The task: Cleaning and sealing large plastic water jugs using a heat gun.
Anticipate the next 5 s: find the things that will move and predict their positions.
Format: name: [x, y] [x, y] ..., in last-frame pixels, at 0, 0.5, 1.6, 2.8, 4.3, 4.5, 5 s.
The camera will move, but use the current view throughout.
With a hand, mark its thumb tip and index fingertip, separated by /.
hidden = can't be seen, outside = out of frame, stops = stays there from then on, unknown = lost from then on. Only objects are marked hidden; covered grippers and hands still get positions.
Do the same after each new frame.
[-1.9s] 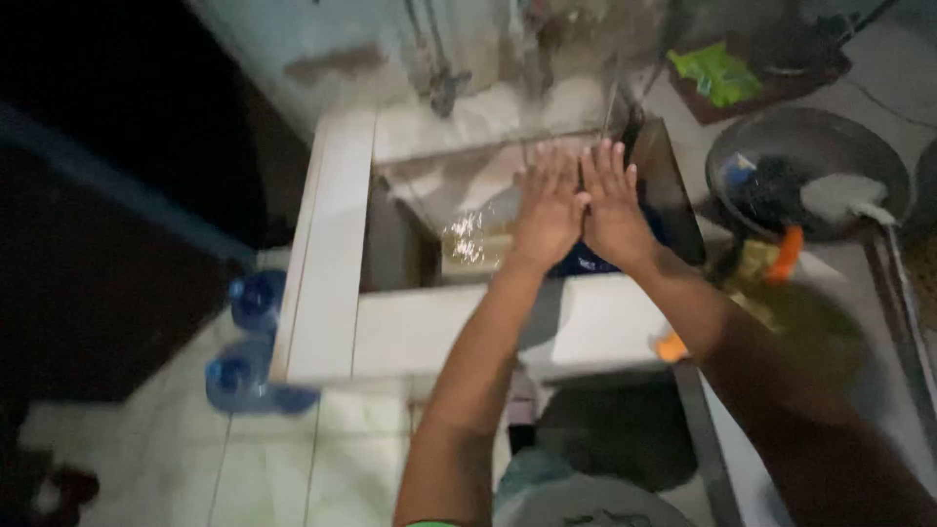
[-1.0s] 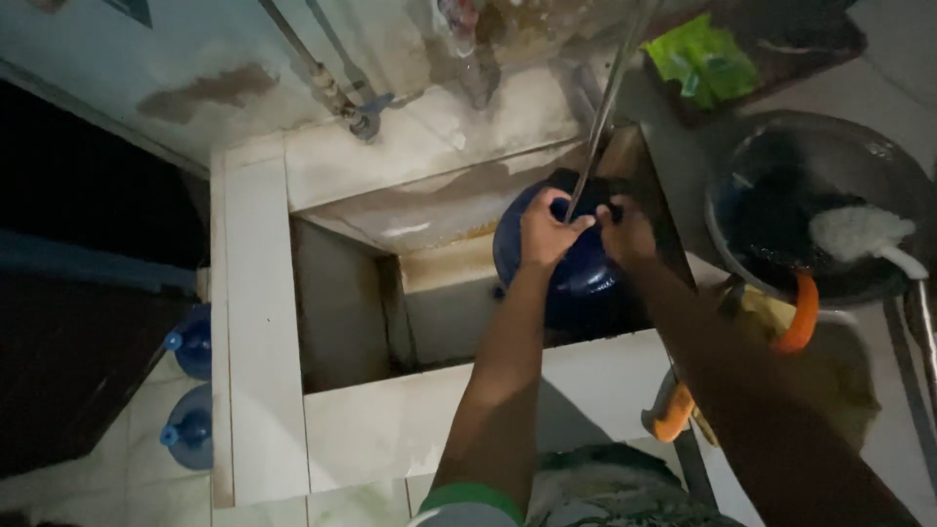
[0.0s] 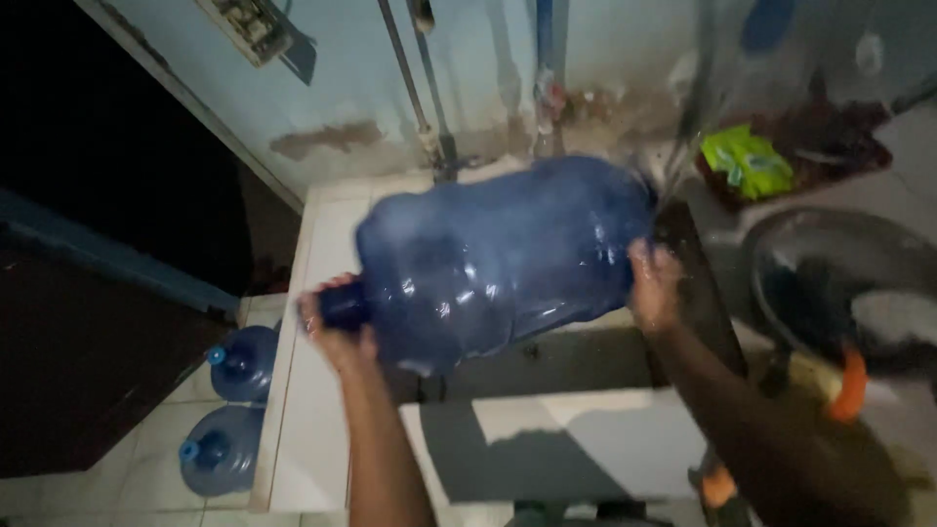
large blue plastic water jug: [498, 261] [532, 288] [514, 200] [582, 286] [613, 309] [614, 309] [600, 305]
left hand: [302, 294]/[323, 284] [372, 295]/[387, 299] [412, 328]/[427, 320] [585, 227]/[557, 218] [638, 282]/[615, 263] [638, 282]/[616, 263] [610, 270]/[579, 264]
right hand: [640, 247]/[632, 257] [658, 246]/[654, 261] [478, 259]/[504, 175] [657, 284]/[634, 284] [648, 311]/[662, 306] [648, 314]/[666, 312] [636, 319]/[653, 310]

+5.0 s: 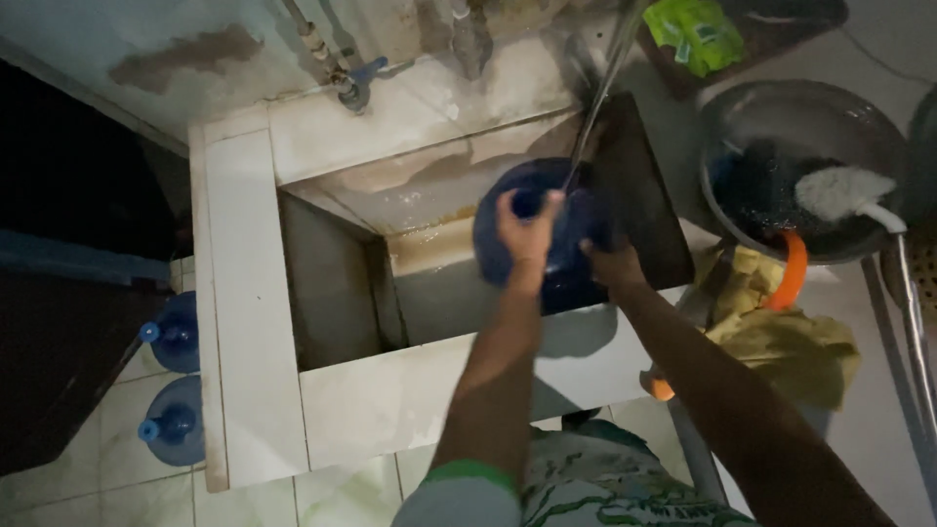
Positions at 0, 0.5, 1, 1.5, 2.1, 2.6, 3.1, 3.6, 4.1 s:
large blue plastic water jug: [549, 234] [432, 245] [449, 184] [488, 190] [491, 213] [511, 232] [521, 226] [512, 230] [489, 260]
left hand: [555, 195]/[522, 192] [212, 274]/[250, 271] [191, 283]/[233, 269] [360, 241]/[401, 239] [435, 237]/[446, 242] [455, 250]/[450, 242] [473, 232]/[466, 216] [476, 247]/[468, 229] [452, 222]/[440, 209]
right hand: [588, 242]/[605, 229] [568, 205]/[565, 224] [619, 189]/[623, 182] [519, 210]/[543, 180] [480, 215]/[479, 181] [524, 211]/[541, 172] [512, 227]/[529, 188] [500, 250]/[514, 210] [506, 286]/[492, 237]

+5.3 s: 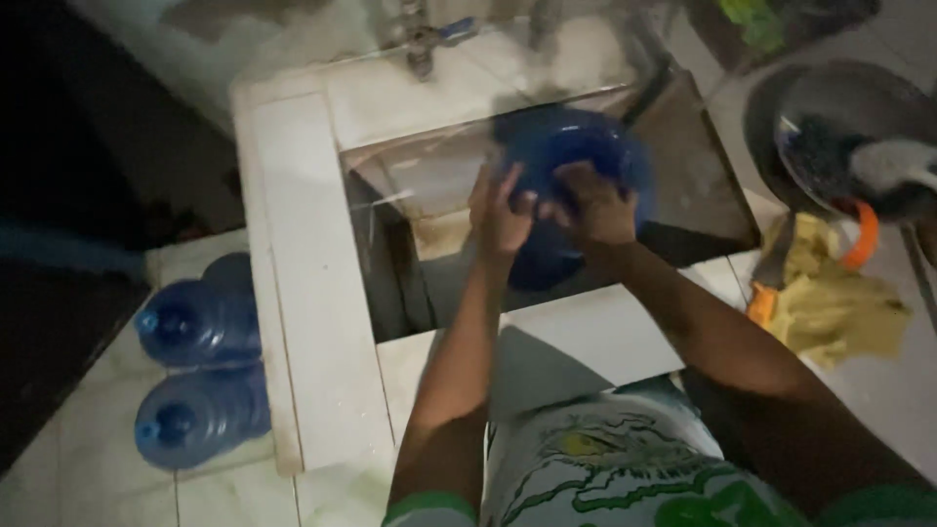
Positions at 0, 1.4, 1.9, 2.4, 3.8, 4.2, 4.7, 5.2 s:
large blue plastic water jug: [564, 190] [566, 197] [561, 197] [560, 209] [574, 216] [575, 219] [569, 218] [583, 216]
left hand: [531, 193]/[519, 165] [529, 186]/[507, 156] [530, 187]/[514, 157] [535, 189]/[520, 152] [547, 182]/[526, 148] [544, 182]/[523, 153] [535, 186]/[511, 160] [547, 189]/[524, 160]
right hand: [547, 230]/[547, 185] [562, 271]/[545, 219] [562, 263]/[542, 207] [566, 252]/[553, 200] [591, 225]/[614, 167] [595, 226]/[617, 166] [587, 223]/[605, 160] [600, 228]/[615, 163]

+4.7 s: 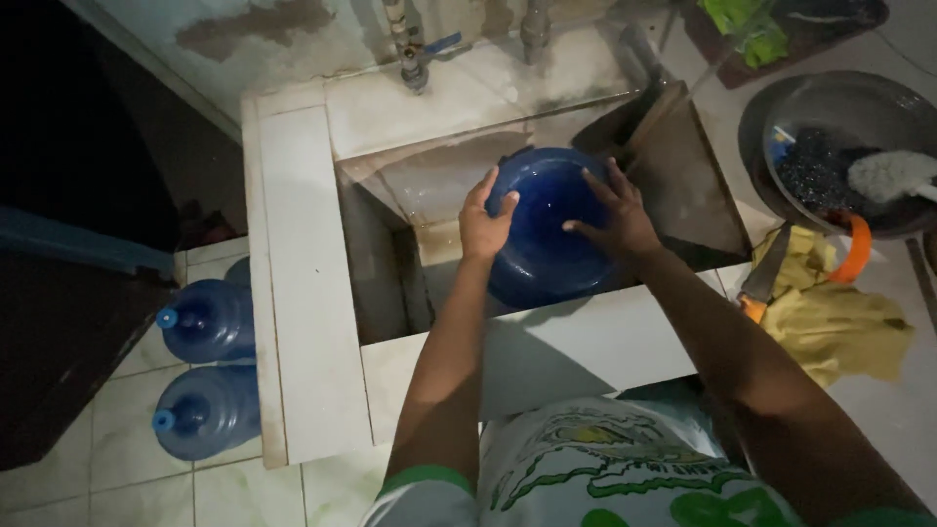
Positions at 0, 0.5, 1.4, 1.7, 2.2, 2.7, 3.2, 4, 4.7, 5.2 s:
large blue plastic water jug: [549, 225] [568, 222] [544, 229] [552, 186] [637, 185] [669, 228] [654, 274] outside [516, 471] outside
left hand: [516, 194]/[493, 168] [527, 196]/[504, 169] [468, 195]/[464, 180] [454, 135]/[435, 121] [481, 85]/[461, 74] [493, 127]/[488, 112] [455, 132]/[427, 91] outside outside/[402, 424] outside
right hand: [566, 230]/[583, 169] [580, 235]/[594, 171] [591, 180]/[599, 174] [641, 120]/[655, 62] [801, 77]/[754, 58] [889, 59]/[820, 31] outside outside [695, 442]/[651, 399] outside

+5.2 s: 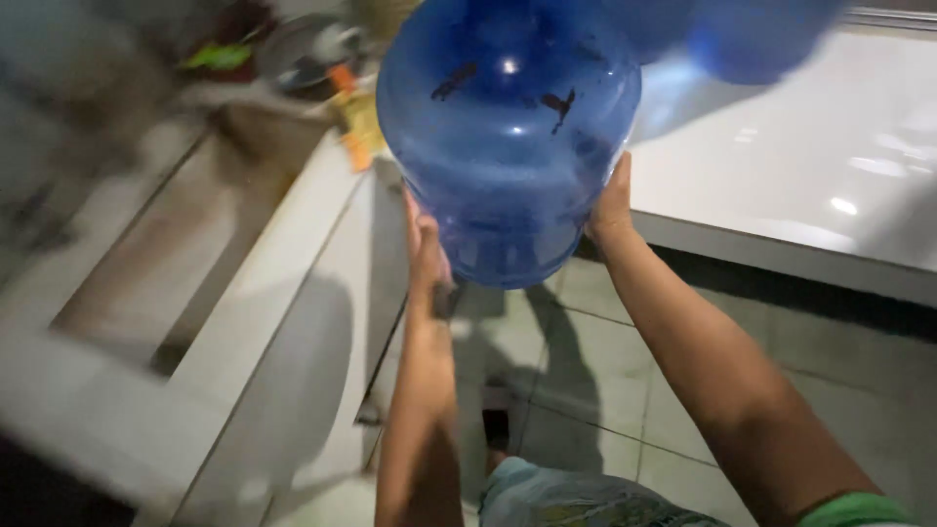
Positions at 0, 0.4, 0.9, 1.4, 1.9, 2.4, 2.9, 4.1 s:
large blue plastic water jug: [509, 139] [683, 134] [680, 81] [671, 56] [596, 121] hidden hidden hidden
small orange scrub brush: [343, 79] [343, 79] [343, 79] [343, 79] [343, 79] [343, 79] [277, 87] hidden
left hand: [423, 226]/[409, 171] [567, 173]/[579, 145] [578, 111]/[587, 106] [580, 145]/[565, 144] [407, 140]/[399, 133] [264, 135]/[261, 129] [278, 117]/[287, 115] [283, 137]/[286, 135]
right hand: [617, 148]/[588, 139] [797, 183]/[761, 175] [765, 138]/[743, 130] [622, 200]/[644, 201] [444, 164]/[436, 159] [278, 143]/[269, 129] [310, 92]/[309, 91] [310, 109]/[315, 113]

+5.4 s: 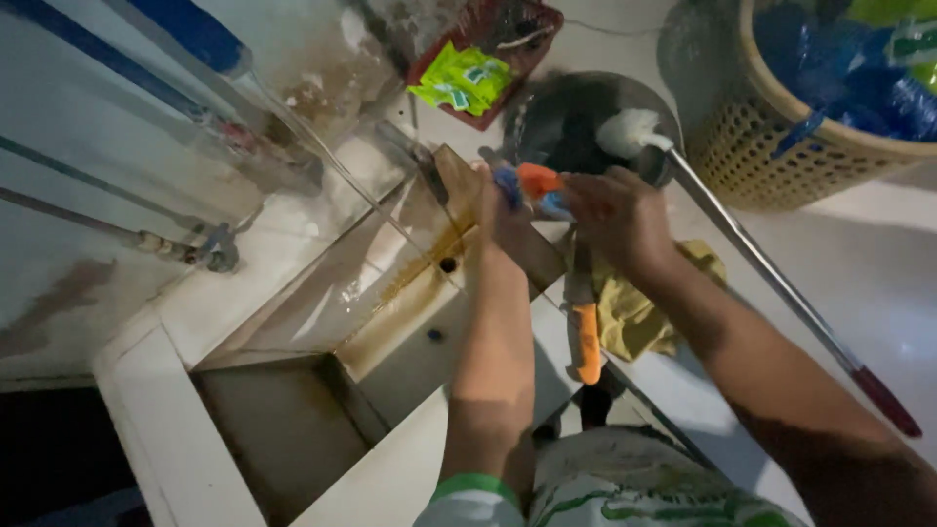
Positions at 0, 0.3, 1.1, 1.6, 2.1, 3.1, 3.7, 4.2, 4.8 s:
small orange scrub brush: [550, 184] [548, 226] [513, 241] [564, 182] [500, 184] [513, 225] [477, 212] [496, 207] [558, 183]
blue jug cap: [507, 184] [495, 195] [474, 221] [480, 211] [508, 213] [467, 209] [496, 220] [511, 218] [512, 217]
left hand: [482, 160]/[506, 160] [466, 162]/[492, 178] [439, 198]/[469, 209] [435, 188]/[476, 192] [472, 175]/[501, 174] [415, 196]/[459, 189] [410, 222]/[474, 186] [441, 210]/[498, 184] [480, 182]/[505, 199]
right hand: [571, 198]/[566, 179] [578, 243]/[574, 225] [550, 263]/[539, 246] [573, 194]/[570, 181] [531, 202]/[529, 193] [550, 252]/[542, 233] [518, 250]/[505, 225] [531, 242]/[523, 229] [555, 195]/[554, 182]

